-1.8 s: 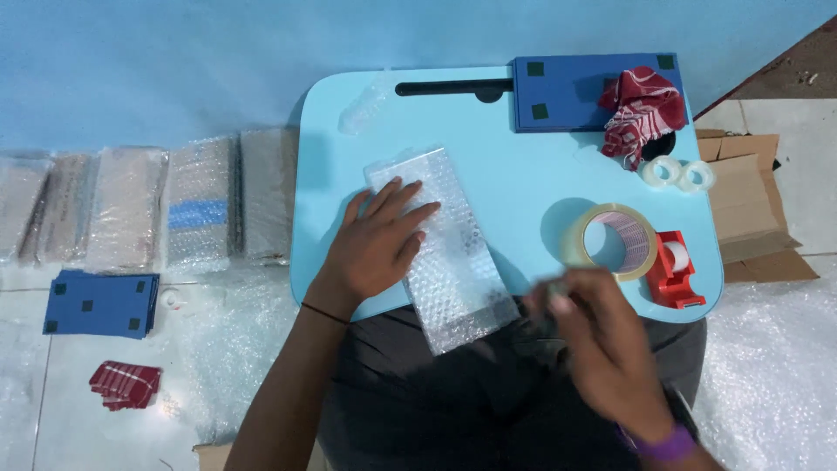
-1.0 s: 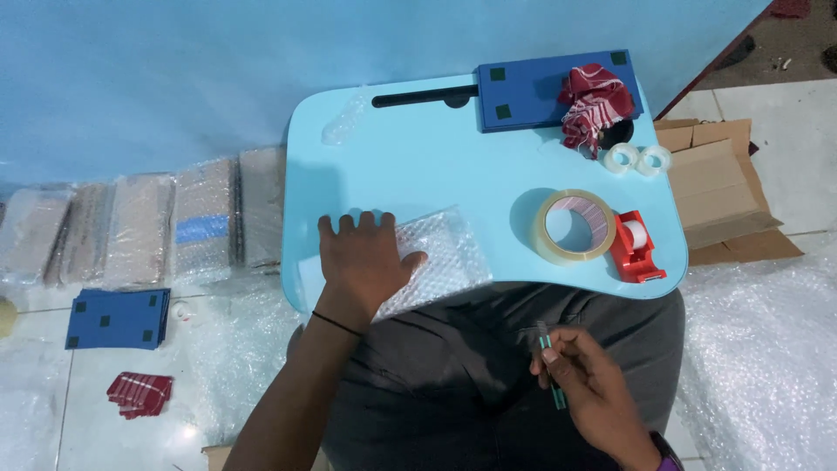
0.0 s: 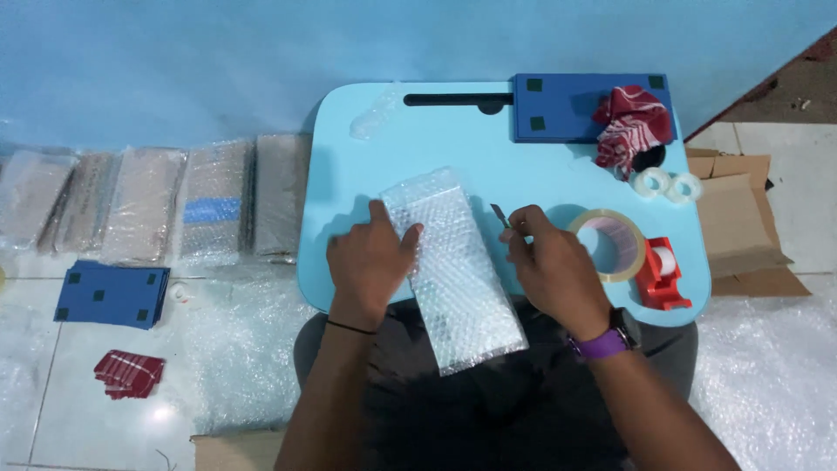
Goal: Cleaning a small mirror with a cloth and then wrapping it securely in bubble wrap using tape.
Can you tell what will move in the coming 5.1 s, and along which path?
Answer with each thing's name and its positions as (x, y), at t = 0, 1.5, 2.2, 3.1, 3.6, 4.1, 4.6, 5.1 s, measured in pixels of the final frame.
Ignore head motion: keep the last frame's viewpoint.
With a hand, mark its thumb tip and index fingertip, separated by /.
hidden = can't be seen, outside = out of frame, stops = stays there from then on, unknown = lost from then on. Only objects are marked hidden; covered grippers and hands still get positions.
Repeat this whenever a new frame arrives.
green utility knife: (511, 232) (433, 184) (438, 180) hidden hidden (450, 171) (463, 167) (484, 159)
left hand: (415, 232)/(377, 209) (380, 199)/(394, 192) (388, 194)/(395, 190) (419, 222)/(408, 172) (418, 220)/(396, 172) (421, 218)/(395, 177) (418, 220)/(398, 184) (417, 219)/(398, 185)
right hand: (514, 240)/(508, 228) (412, 191)/(413, 197) (422, 186)/(422, 195) (417, 187)/(422, 191) (417, 187)/(423, 194) (425, 180)/(431, 189) (450, 168)/(456, 177) (465, 159)/(472, 168)

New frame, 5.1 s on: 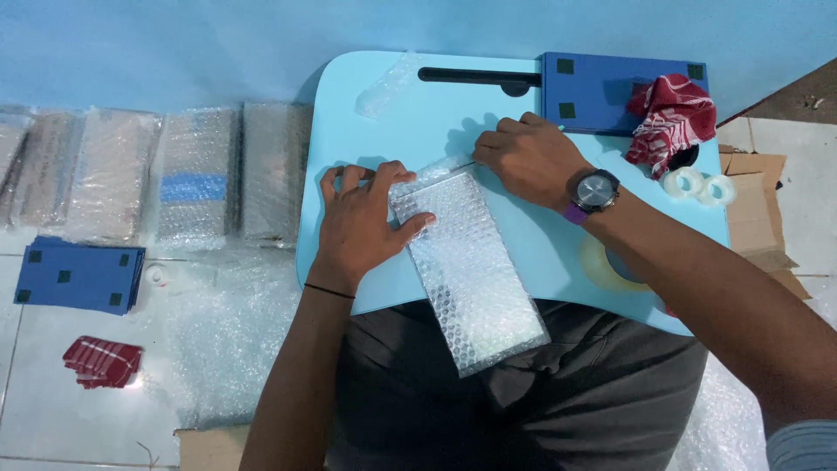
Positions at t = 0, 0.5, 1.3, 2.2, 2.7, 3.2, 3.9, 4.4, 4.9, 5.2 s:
bubble-wrapped mirror: (468, 273) (469, 275) (473, 278) (473, 278) (474, 280) (454, 252) (454, 261) (461, 267) stops
green utility knife: (504, 153) (530, 147) (495, 193) (523, 183) (544, 197) stops
small strip of bubble wrap: (424, 173) (425, 170) (403, 172) (322, 181) (333, 236) (344, 288) (355, 324) (351, 350) (454, 376) (495, 387)
left hand: (426, 218)/(406, 177) (425, 216)/(402, 172) (383, 178)/(386, 174) (344, 185)/(339, 172) (424, 221)/(420, 196) (373, 282)/(364, 261) (379, 302)/(382, 290) (374, 326)/(380, 319) (521, 410)/(518, 363) (508, 383)/(498, 342)
right hand: (481, 151)/(488, 161) (516, 144)/(521, 150) (490, 199)/(489, 182) (520, 185)/(524, 170) (483, 238)/(497, 198) (502, 280)/(468, 241) (518, 279)/(505, 256) (529, 297)/(519, 277) (512, 365)/(485, 347) (507, 377)/(482, 362)

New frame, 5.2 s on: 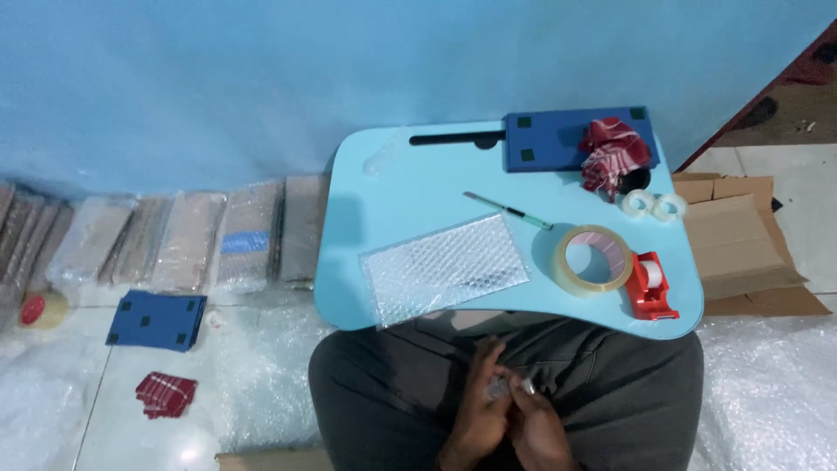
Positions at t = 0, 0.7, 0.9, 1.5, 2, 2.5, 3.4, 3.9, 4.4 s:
small strip of bubble wrap: (498, 387) (517, 347) (532, 343) (502, 352) (488, 313) (486, 318) (486, 319) (492, 317) hidden
left hand: (507, 380)/(495, 342) (515, 361)/(519, 327) (525, 368)/(532, 342) (498, 348)/(502, 338) (487, 312)/(496, 315) (483, 311)/(486, 315) (488, 308)/(491, 313) (488, 320)/(492, 312) (485, 331)/(475, 305)
right hand: (512, 382)/(489, 370) (514, 338)/(500, 312) (533, 337)/(504, 310) (505, 371)/(496, 341) (495, 315)/(499, 304) (496, 327)/(492, 310) (486, 331)/(490, 310) (497, 325)/(495, 310) (504, 323)/(511, 316)

